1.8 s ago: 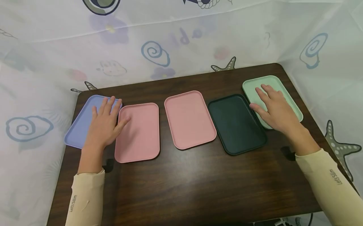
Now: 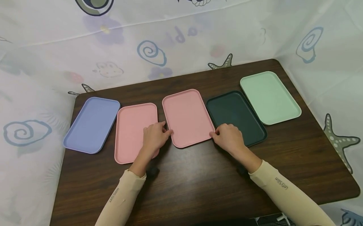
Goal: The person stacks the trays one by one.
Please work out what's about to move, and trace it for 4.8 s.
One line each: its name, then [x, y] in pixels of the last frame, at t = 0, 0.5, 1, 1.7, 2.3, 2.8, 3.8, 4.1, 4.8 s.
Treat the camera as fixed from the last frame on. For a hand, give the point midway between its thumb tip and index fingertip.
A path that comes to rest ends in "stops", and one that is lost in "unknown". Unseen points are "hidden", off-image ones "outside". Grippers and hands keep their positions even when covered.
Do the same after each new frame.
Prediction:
left hand: [165, 127] [165, 128] [159, 121] [159, 121] [159, 119] [160, 124] [209, 142] [218, 143] [222, 142]
right hand: [207, 136] [210, 135] [204, 134] [203, 131] [201, 132] [200, 132] [261, 132] [264, 132] [261, 131]

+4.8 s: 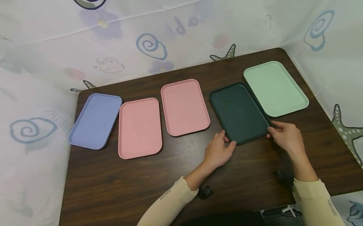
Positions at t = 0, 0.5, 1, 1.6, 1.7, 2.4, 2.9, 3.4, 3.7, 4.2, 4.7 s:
dark green tray: [240, 113] [240, 113] [240, 115] [237, 112] [235, 111] [208, 111] [192, 109] [185, 106] stops
left hand: [225, 135] [223, 135] [220, 135] [216, 134] [214, 133] [189, 134] [171, 130] [162, 126] stops
right hand: [265, 123] [264, 125] [264, 129] [260, 128] [259, 127] [231, 127] [212, 125] [203, 122] stops

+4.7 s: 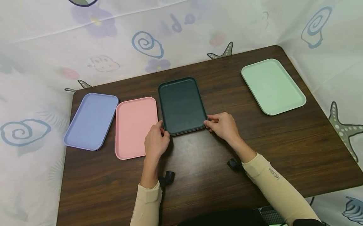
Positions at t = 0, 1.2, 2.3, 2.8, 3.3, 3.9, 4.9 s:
left hand: [160, 126] [160, 128] [103, 150] [109, 151] [111, 150] [112, 151] [117, 154]
right hand: [201, 120] [201, 119] [167, 146] [155, 148] [153, 147] [153, 146] [159, 143]

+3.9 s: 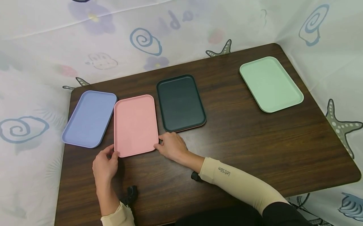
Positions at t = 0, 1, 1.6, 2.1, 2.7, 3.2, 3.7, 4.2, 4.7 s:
pink tray: [136, 126] [138, 126] [149, 113] [170, 103] [180, 100] stops
left hand: [111, 148] [115, 151] [127, 139] [149, 128] [159, 124] [159, 124] [159, 123] [159, 124] [160, 127]
right hand: [151, 143] [157, 140] [171, 128] [192, 119] [200, 115] [200, 114] [200, 115] [199, 115] [206, 118]

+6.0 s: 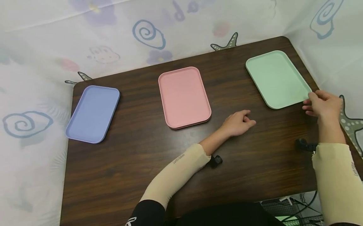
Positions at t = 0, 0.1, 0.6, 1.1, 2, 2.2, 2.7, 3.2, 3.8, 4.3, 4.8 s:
mint green tray: [278, 79] [278, 79] [279, 79] [278, 80] [274, 83] [273, 82] [260, 80] [238, 80] [203, 86] [188, 92] [186, 93]
left hand: [247, 116] [251, 113] [259, 103] [260, 103] [251, 103] [249, 103] [236, 105] [214, 106] [181, 113] [164, 117] [162, 117]
right hand: [307, 92] [306, 92] [304, 94] [301, 97] [294, 101] [292, 102] [284, 103] [262, 103] [227, 108] [210, 113] [206, 114]

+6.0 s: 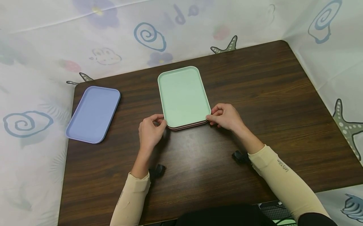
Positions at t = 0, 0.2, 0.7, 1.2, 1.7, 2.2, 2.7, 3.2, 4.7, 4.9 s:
blue tray: [94, 114] [94, 114] [94, 114] [94, 114] [94, 114] [94, 114] [94, 114] [93, 114] [101, 120] [102, 120]
left hand: [160, 119] [160, 119] [160, 119] [160, 120] [144, 125] [94, 133] [61, 138] [57, 133] [75, 143] [77, 145]
right hand: [204, 116] [204, 116] [204, 117] [204, 116] [200, 111] [170, 127] [141, 143] [129, 142] [118, 141] [117, 140]

